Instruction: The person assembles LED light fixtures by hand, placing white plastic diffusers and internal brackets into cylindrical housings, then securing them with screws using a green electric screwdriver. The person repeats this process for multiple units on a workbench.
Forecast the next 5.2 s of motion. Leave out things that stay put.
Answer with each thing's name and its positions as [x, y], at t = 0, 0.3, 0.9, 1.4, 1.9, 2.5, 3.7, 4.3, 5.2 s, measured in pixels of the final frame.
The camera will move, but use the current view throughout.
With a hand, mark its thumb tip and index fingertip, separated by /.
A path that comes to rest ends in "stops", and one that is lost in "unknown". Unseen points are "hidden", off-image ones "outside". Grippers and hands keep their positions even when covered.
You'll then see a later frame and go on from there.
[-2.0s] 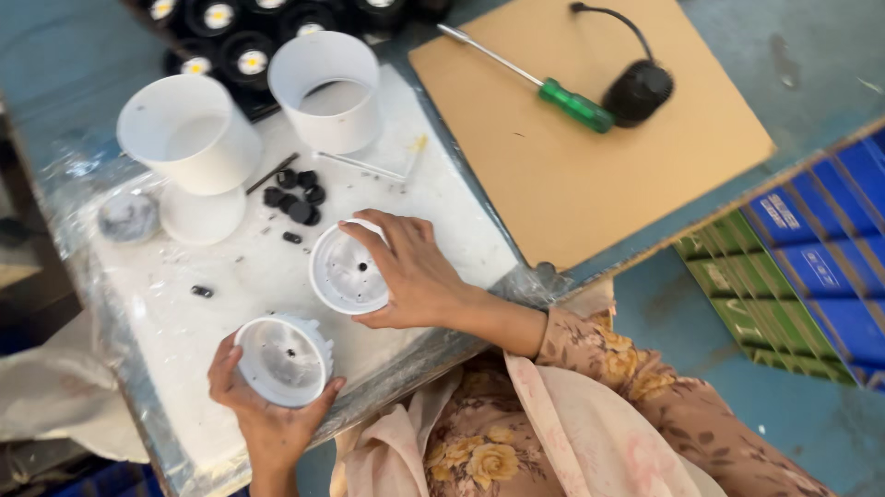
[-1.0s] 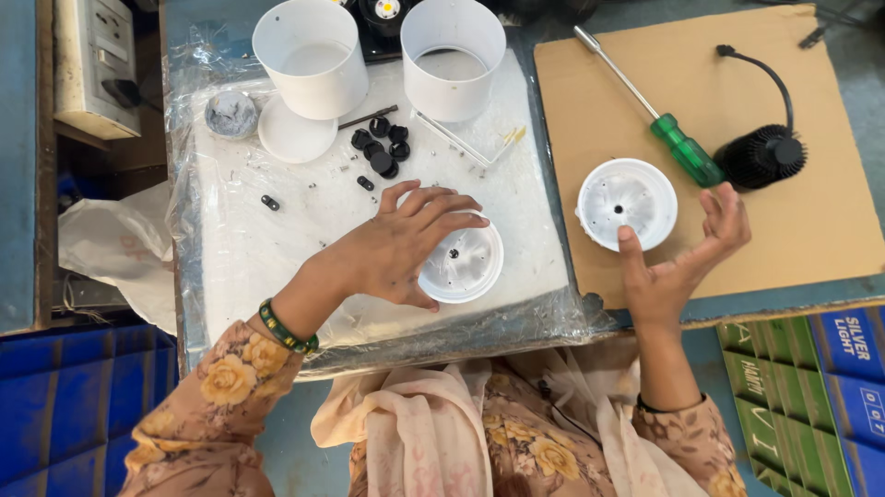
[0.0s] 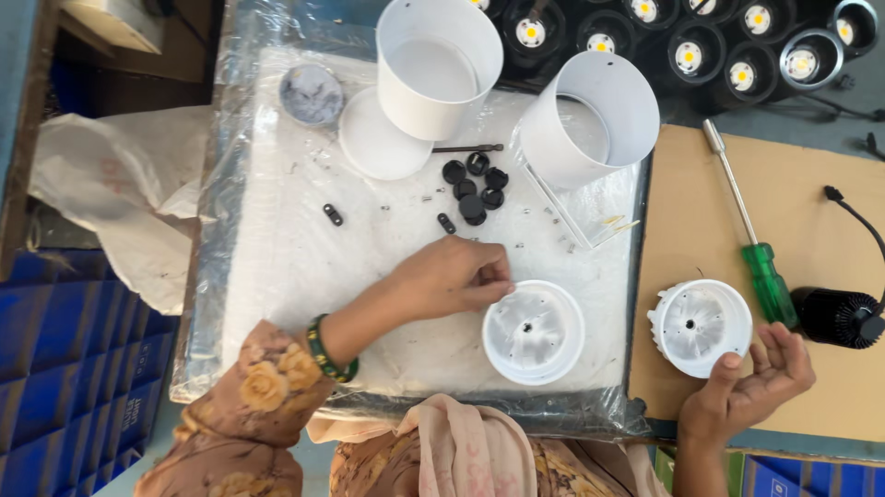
white round finned lamp base: [532, 331] [532, 331] [532, 331] [532, 331] [532, 331] [532, 331] [532, 331] [532, 331] [544, 345]
white diffuser disc: [384, 137] [384, 137] [413, 137] [388, 270] [519, 327] [562, 302] [524, 303] [538, 300] [536, 335]
left hand: [509, 291]/[498, 283] [450, 176]/[450, 166] [393, 149]/[388, 135] [356, 245]/[356, 238] [487, 274]/[489, 274] [530, 349]/[528, 241] [491, 345]/[496, 281] [509, 343]/[513, 287] [509, 344]/[514, 295]
right hand: [731, 351]/[788, 334] [740, 349]/[797, 331] [718, 319]/[770, 317] [722, 321]/[769, 321] [563, 387]/[591, 308] [602, 359]/[608, 281] [539, 344]/[564, 293] [566, 322]/[577, 288] [529, 329]/[575, 278]

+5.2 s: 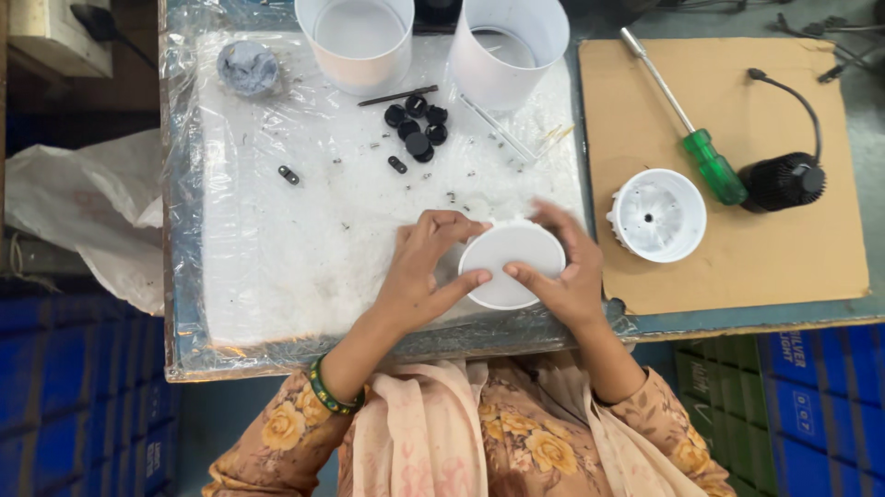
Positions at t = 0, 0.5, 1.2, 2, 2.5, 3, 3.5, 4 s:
white round finned lamp base: [512, 260] [507, 281] [505, 287] [529, 256] [520, 265] stops
white diffuser disc: [512, 266] [503, 298] hidden hidden hidden hidden hidden hidden
left hand: [487, 279]/[482, 230] [492, 310]/[495, 268] [502, 315]/[520, 287] [513, 295]/[526, 269] [502, 299]/[524, 273] stops
right hand: [507, 267]/[540, 209] [512, 275]/[517, 258] [507, 279]/[523, 262] [542, 270]/[553, 252] [535, 278]/[549, 254] [526, 281]/[547, 262] [528, 280]/[548, 261] [534, 274]/[545, 252]

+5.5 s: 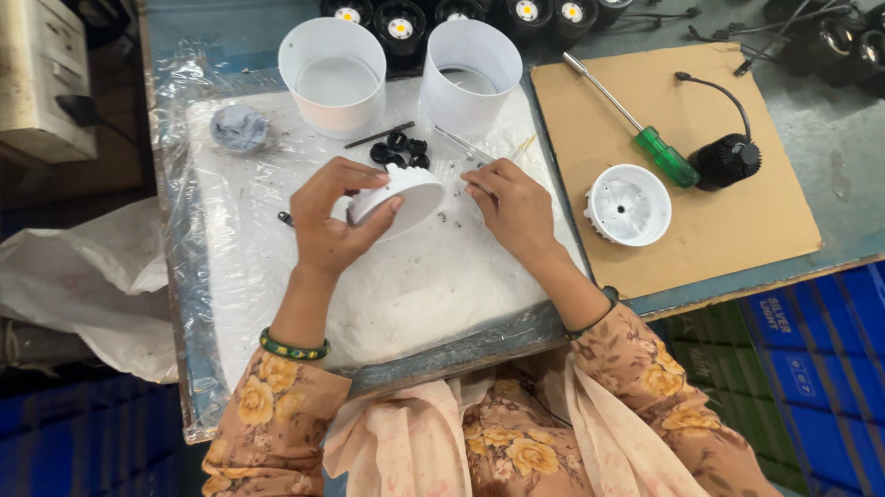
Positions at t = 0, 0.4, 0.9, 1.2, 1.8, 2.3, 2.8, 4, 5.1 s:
white round finned lamp base: [396, 195] [405, 202] [331, 163] [399, 188] [468, 252] [467, 264] [472, 266] [467, 235] [466, 243]
white diffuser disc: [402, 210] [412, 216] [340, 174] [408, 201] hidden hidden hidden hidden hidden
green electric screwdriver: hidden hidden hidden hidden hidden hidden hidden outside [703, 148]
small metal screw: hidden hidden hidden hidden [469, 196] [503, 257] [495, 264] hidden [488, 239]
left hand: [399, 197]/[382, 181] [407, 206]/[391, 188] [321, 164]/[295, 155] [405, 203]/[384, 184] [474, 271]/[464, 243] [485, 279]/[473, 247] [489, 280]/[478, 254] [475, 255]/[466, 242] [479, 260]/[473, 244]
right hand: [471, 187]/[469, 175] [462, 175]/[460, 157] [471, 194]/[472, 189] [470, 179]/[470, 163] [474, 198]/[474, 189] [517, 270]/[514, 263] [502, 272]/[502, 264] outside [869, 116]/[853, 136]

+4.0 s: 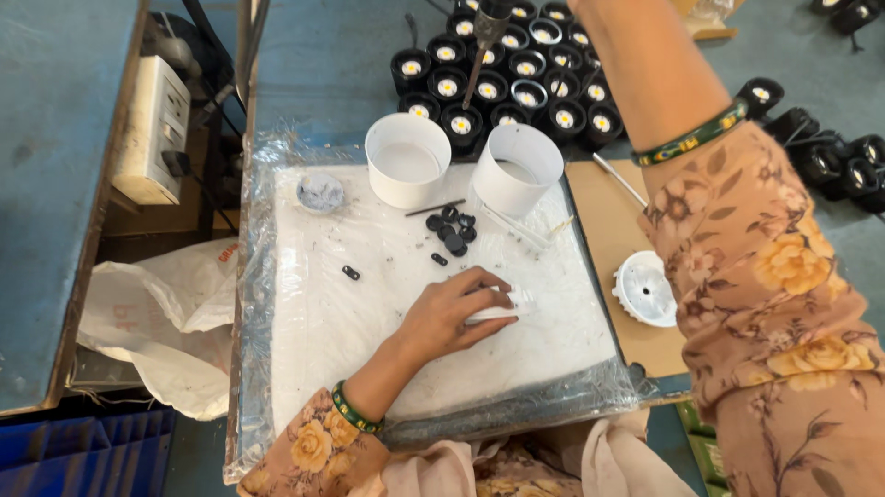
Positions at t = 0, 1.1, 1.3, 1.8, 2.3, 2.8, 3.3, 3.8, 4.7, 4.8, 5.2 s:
white round finned lamp base: [503, 302] [503, 309] [504, 311] [505, 308] [506, 309] [515, 304] [506, 302] [482, 277] [485, 272] [491, 284] [494, 302]
green electric screwdriver: [494, 19] [737, 245] [736, 249] [725, 252] [715, 251] [726, 261] [676, 238] [653, 142] hidden hidden hidden
left hand: [510, 322]/[503, 308] [514, 326]/[510, 311] [515, 327]/[510, 312] [515, 324]/[509, 301] [519, 325]/[512, 296] [533, 321]/[525, 285] [522, 319]/[516, 284] [485, 297]/[474, 259] [479, 306]/[448, 236] [492, 320]/[482, 265] [498, 321]/[499, 293]
right hand: outside [865, 235]/[853, 249] [841, 240]/[834, 252] [822, 237]/[827, 251] [827, 238]/[815, 249] [781, 243]/[797, 257] [824, 194]/[781, 217] [626, 149]/[632, 131] [508, 293]/[512, 255] [510, 300]/[515, 261] [557, 278]/[560, 244]

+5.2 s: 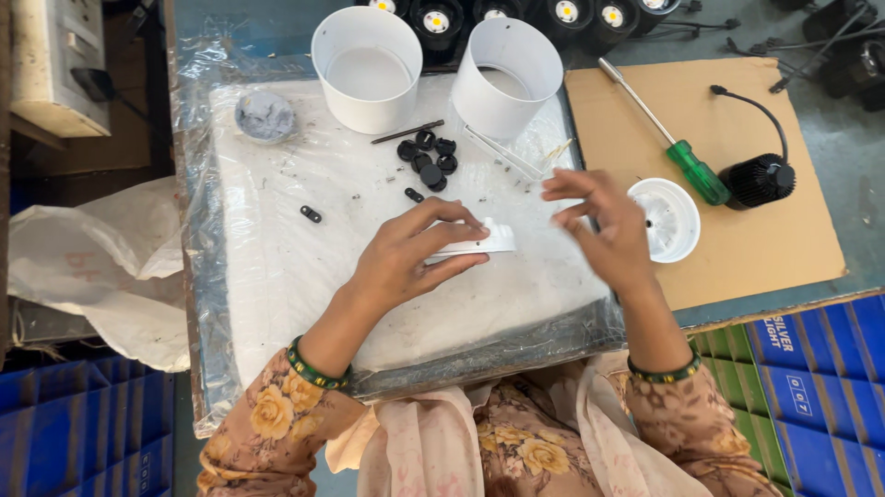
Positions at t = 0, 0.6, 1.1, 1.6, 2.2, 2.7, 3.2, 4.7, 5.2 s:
white round finned lamp base: [477, 242] [475, 252] [479, 271] [481, 275] [484, 271] [493, 264] [481, 244] stops
green electric screwdriver: hidden [556, 52] [556, 52] [556, 52] [556, 52] [556, 52] outside [693, 212] [684, 212]
small metal screw: hidden hidden [505, 221] [517, 270] [510, 273] hidden hidden [507, 247] [508, 246]
left hand: [482, 263]/[482, 232] [487, 275]/[490, 233] [488, 298]/[495, 261] [495, 296]/[498, 265] [508, 291]/[501, 259] [509, 283]/[498, 260] [496, 263]/[483, 246] [505, 268]/[494, 245] [507, 265]/[496, 242]
right hand: [550, 211]/[554, 172] [519, 200]/[522, 191] [516, 228]/[506, 217] [533, 284]/[530, 278] [517, 281]/[514, 270] [518, 270]/[534, 240] outside [806, 192]/[794, 155] [806, 197]/[785, 174]

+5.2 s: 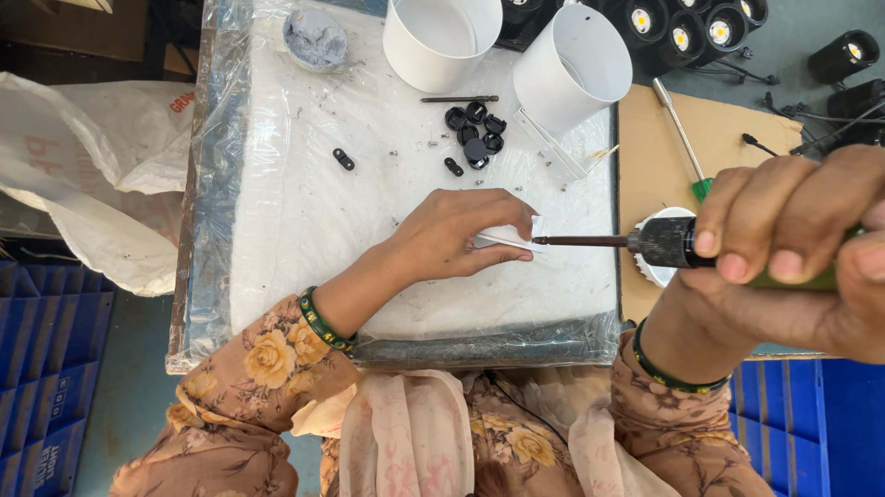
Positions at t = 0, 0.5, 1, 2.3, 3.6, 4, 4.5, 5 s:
white round finned lamp base: [507, 236] [508, 234] [511, 230] [485, 189] [498, 249] [497, 243] [474, 236] [476, 234]
white cylindrical housing: [571, 68] [571, 68] [571, 68] [572, 66] [481, 248] [471, 243] stops
green electric screwdriver: [744, 246] [734, 245] [704, 247] hidden [589, 25] [589, 25] hidden hidden
left hand: [527, 260]/[520, 234] [528, 261]/[517, 213] [530, 259]/[513, 208] [492, 198]/[481, 153] [466, 275]/[509, 242] [454, 294]/[490, 287] [435, 284]/[452, 281] [415, 258]/[424, 253]
right hand: [865, 258]/[857, 231] [848, 243]/[835, 230] [785, 265]/[776, 264] [569, 115]/[582, 94] [497, 312]/[533, 248] [495, 313]/[540, 208] [467, 297]/[507, 195] [472, 304]/[517, 193]

